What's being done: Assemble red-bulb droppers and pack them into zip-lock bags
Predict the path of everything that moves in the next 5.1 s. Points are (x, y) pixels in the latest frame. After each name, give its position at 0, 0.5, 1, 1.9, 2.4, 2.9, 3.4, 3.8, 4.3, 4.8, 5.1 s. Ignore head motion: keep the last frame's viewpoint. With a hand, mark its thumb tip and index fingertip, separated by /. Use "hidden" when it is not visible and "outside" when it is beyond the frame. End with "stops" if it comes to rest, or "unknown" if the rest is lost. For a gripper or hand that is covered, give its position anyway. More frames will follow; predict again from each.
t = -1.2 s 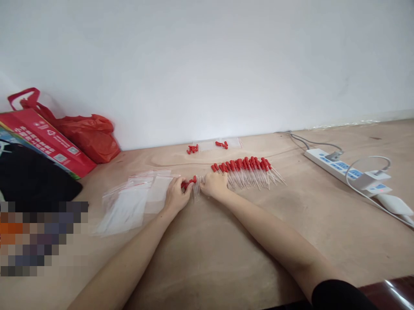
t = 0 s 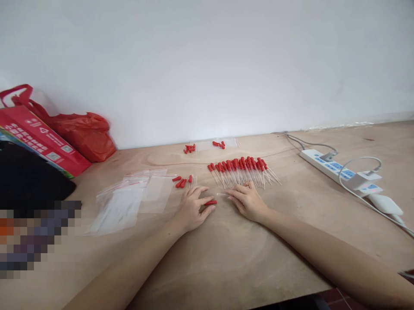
red rubber bulb: (211, 202) (210, 199) (211, 204) (210, 210) (204, 201) (214, 167) hidden hidden hidden hidden hidden
clear dropper tube: (223, 195) (221, 198) (220, 203) (219, 208) (216, 203) hidden hidden hidden hidden hidden hidden
red rubber bulb: hidden hidden hidden hidden hidden hidden (183, 183) (183, 173) (205, 200) stops
clear dropper tube: hidden hidden hidden hidden hidden hidden hidden (198, 181) (225, 184) (219, 197) (218, 198)
left hand: (213, 206)/(215, 199) (211, 200)/(213, 200) (214, 205)/(215, 207) (216, 209)/(215, 211) (207, 201)/(207, 192) (182, 186)/(180, 183) (190, 181)/(185, 181) (183, 176)/(182, 177) (201, 202)/(200, 201) (207, 198)/(208, 199) (207, 198)/(208, 199)
right hand: (230, 197)/(225, 194) (229, 199)/(225, 198) (228, 202)/(222, 202) (222, 207)/(223, 216) (220, 202)/(218, 206) (217, 173)/(217, 170) (200, 179)/(205, 181) (200, 185)/(204, 184) (229, 188)/(231, 190) (227, 199)/(222, 198) (226, 200)/(221, 199)

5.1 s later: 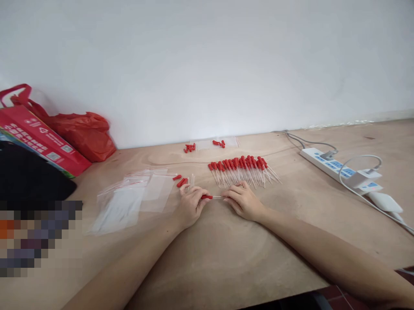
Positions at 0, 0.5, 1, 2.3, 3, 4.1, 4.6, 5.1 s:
red rubber bulb: (207, 197) (208, 202) (207, 205) (224, 164) hidden hidden hidden hidden
red rubber bulb: hidden hidden hidden (181, 184) (178, 177) (198, 187) (200, 188) (204, 196)
clear dropper tube: hidden hidden hidden hidden (206, 183) (225, 167) (223, 169) (222, 186)
left hand: (208, 197)/(209, 198) (211, 202)/(211, 204) (213, 205)/(212, 206) (183, 187)/(184, 184) (180, 179)/(181, 175) (200, 190)/(203, 185) (202, 192)/(202, 189) (206, 198)/(200, 200)
right hand: (226, 199)/(222, 198) (225, 202)/(220, 201) (222, 203)/(222, 207) (222, 169)/(225, 169) (207, 184)/(209, 178) (225, 173)/(229, 173) (226, 172)/(229, 177) (229, 190)/(223, 188)

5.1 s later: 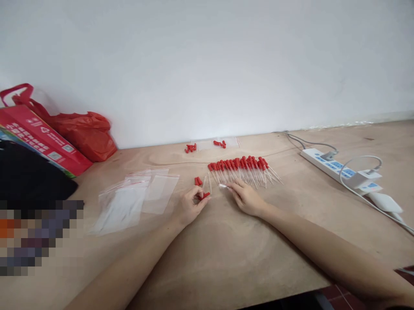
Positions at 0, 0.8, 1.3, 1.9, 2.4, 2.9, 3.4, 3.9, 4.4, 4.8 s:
red rubber bulb: (206, 195) (211, 204) (210, 205) (210, 202) (210, 205) (211, 203) (224, 165) hidden hidden hidden
clear dropper tube: (224, 186) (220, 203) (219, 204) (221, 199) (220, 203) (217, 204) hidden hidden hidden hidden
red rubber bulb: hidden hidden hidden hidden hidden hidden (196, 182) (195, 182) (189, 178) (190, 182)
clear dropper tube: hidden hidden hidden hidden hidden hidden hidden (208, 181) (207, 175) (224, 184)
left hand: (208, 198)/(202, 199) (215, 205)/(216, 205) (215, 206)/(214, 207) (214, 203)/(214, 205) (215, 205)/(214, 207) (212, 202)/(212, 205) (194, 187)/(193, 183) (197, 186)/(198, 182) (188, 182)/(190, 177) (193, 183)/(195, 180)
right hand: (230, 190)/(224, 188) (226, 203)/(220, 202) (224, 203)/(225, 205) (228, 200)/(221, 197) (224, 201)/(224, 206) (220, 207)/(221, 208) (223, 170)/(224, 167) (210, 178)/(215, 178) (212, 183)/(212, 185) (234, 189)/(227, 186)

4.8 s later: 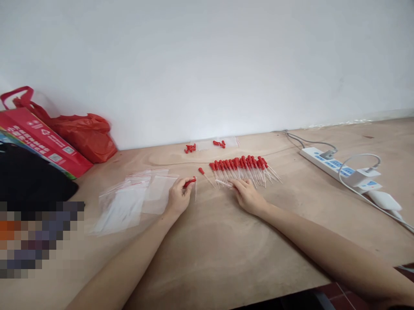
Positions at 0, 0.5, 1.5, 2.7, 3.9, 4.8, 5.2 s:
red rubber bulb: (190, 183) (203, 190) (206, 200) (209, 168) hidden hidden hidden
clear dropper tube: (224, 183) (217, 190) (218, 198) hidden hidden hidden hidden
red rubber bulb: hidden (192, 180) (192, 180) (191, 180) (191, 181) (198, 172) (199, 172)
clear dropper tube: (196, 191) (196, 191) (196, 191) (196, 191) (196, 184) (225, 191) (222, 190)
left hand: (192, 183)/(194, 180) (205, 192)/(208, 191) (211, 200)/(211, 203) (192, 183)/(191, 183) (191, 183)/(192, 181) (199, 174)/(199, 171) (200, 174)/(200, 171)
right hand: (233, 189)/(227, 186) (228, 193)/(222, 192) (225, 198)/(225, 201) (212, 175)/(212, 173) (195, 183)/(201, 185) (229, 195)/(233, 197) (227, 194)/(231, 196)

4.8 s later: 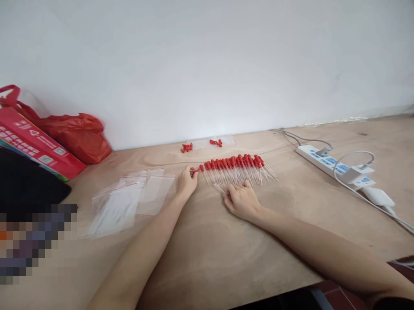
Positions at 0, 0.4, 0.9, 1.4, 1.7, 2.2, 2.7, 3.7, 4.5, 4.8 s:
red rubber bulb: (195, 171) (196, 172) (199, 191) (200, 195) (200, 196) (204, 202) (204, 206) (223, 163) hidden hidden
clear dropper tube: (221, 190) (218, 190) (215, 189) (213, 192) (211, 195) (213, 199) (213, 203) hidden hidden hidden
left hand: (195, 173)/(196, 171) (196, 174)/(196, 171) (198, 193)/(204, 189) (203, 197)/(206, 195) (203, 197)/(206, 197) (206, 202)/(209, 205) (209, 206)/(210, 209) (204, 199)/(200, 185) (201, 203)/(199, 189) (202, 211)/(200, 196)
right hand: (225, 195)/(230, 196) (224, 194)/(228, 195) (225, 193)/(218, 190) (222, 195)/(215, 193) (220, 199)/(213, 196) (224, 197)/(215, 198) (218, 202)/(218, 209) (222, 168)/(223, 165) (226, 195)/(223, 188) (235, 209)/(227, 195)

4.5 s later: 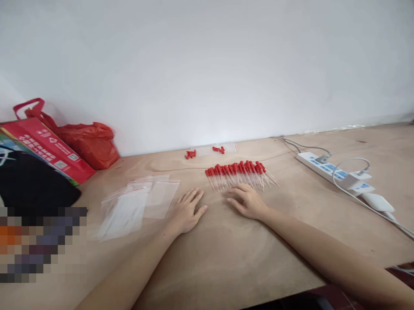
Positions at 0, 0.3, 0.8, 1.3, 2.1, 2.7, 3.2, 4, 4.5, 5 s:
clear zip-lock bag: (161, 198) (161, 198) (161, 198) (177, 197) (194, 206) (208, 216) (219, 213) (220, 210) stops
red-bulb dropper: hidden hidden hidden hidden (229, 172) (231, 166) (251, 185) (243, 197) (235, 203) (233, 206)
left hand: (205, 207)/(203, 193) (206, 215)/(204, 200) (204, 214)/(203, 201) (185, 202)/(184, 198) (191, 215)/(198, 211) (207, 230)/(214, 219) (214, 221)/(220, 212) (215, 224)/(216, 205) (217, 223)/(219, 205) unknown
right hand: (229, 199)/(226, 193) (239, 213)/(230, 199) (238, 212)/(231, 200) (237, 211)/(231, 202) (227, 180)/(228, 176) (231, 175)/(235, 158) (248, 184)/(256, 172) (243, 204)/(244, 198) (240, 202)/(235, 198) (241, 208)/(238, 204)

